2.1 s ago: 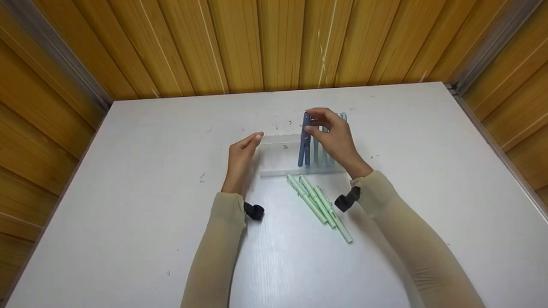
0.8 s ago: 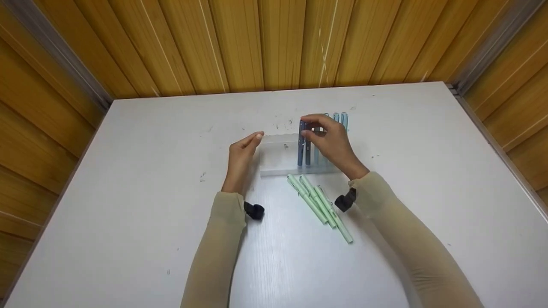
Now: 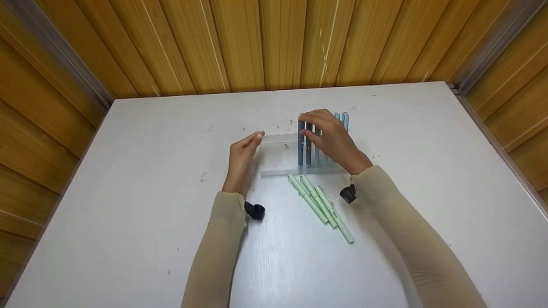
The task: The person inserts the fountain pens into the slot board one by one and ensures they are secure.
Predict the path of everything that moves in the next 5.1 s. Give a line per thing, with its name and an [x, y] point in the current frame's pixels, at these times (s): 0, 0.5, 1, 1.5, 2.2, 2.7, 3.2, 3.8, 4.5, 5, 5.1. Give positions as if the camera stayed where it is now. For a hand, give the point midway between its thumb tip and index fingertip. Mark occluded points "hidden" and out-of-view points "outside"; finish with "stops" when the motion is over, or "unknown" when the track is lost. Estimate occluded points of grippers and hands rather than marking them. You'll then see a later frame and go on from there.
right hand: [304, 128] [303, 126] [303, 125] [304, 124] [311, 139] [317, 163] [320, 181] [322, 190] [321, 194] stops

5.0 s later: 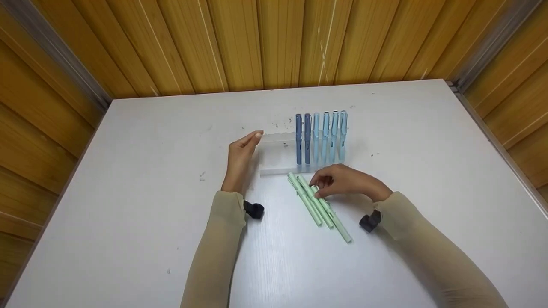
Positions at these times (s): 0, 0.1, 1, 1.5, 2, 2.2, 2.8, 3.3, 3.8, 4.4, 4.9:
light green fountain pen: [331, 214] [331, 214] [336, 205] [332, 199] [326, 188] [322, 181] [311, 165] [304, 153] [298, 144] [295, 141] [292, 142]
right hand: [318, 196] [318, 196] [318, 186] [316, 181] [315, 168] [313, 160] [309, 143] [307, 130] [305, 124] [302, 125] [298, 127]

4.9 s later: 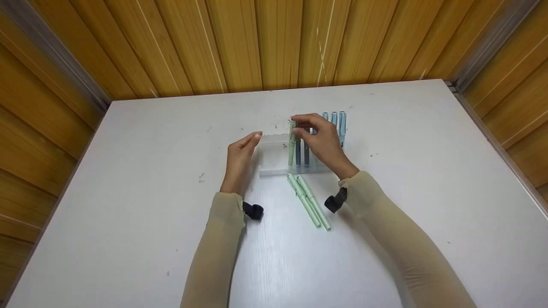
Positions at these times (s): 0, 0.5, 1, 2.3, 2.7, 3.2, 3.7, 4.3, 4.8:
right hand: [297, 127] [292, 128] [291, 126] [291, 122] [297, 118] [304, 126] [303, 160] [306, 180] [304, 185]

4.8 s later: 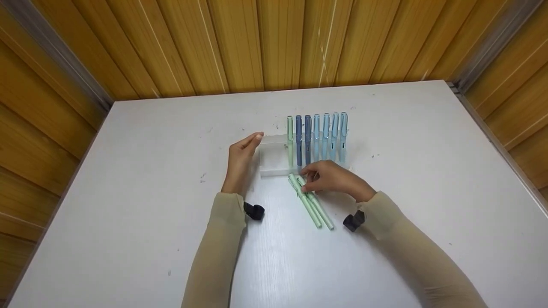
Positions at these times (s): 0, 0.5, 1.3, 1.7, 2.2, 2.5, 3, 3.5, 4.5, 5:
light green fountain pen: [315, 202] [317, 202] [321, 205] [322, 205] [316, 194] [309, 183] [299, 165] [290, 150] [284, 143] [284, 145]
right hand: [305, 186] [302, 190] [306, 193] [306, 191] [301, 177] [298, 165] [294, 144] [294, 128] [290, 128] [289, 131]

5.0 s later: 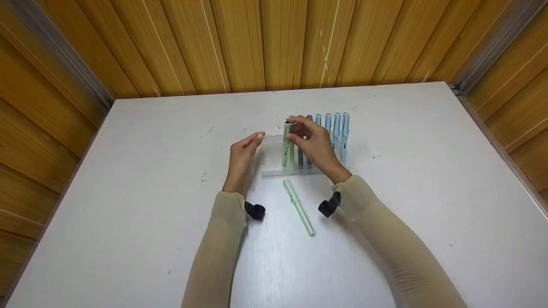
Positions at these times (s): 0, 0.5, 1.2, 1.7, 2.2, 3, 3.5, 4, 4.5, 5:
right hand: [290, 131] [288, 131] [286, 128] [286, 126] [286, 126] [291, 163] [288, 186] [287, 193] [288, 196] [285, 187]

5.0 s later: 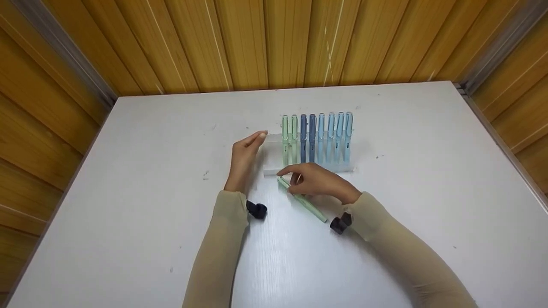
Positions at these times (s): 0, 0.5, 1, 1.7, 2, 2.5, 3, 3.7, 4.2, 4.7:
light green fountain pen: [303, 200] [294, 182] [287, 159] [283, 143] [282, 143] [280, 146] [279, 146] [278, 144] stops
right hand: [288, 186] [284, 166] [285, 139] [289, 127] [288, 128] [284, 132] [282, 133] [279, 131] [278, 128] [278, 127]

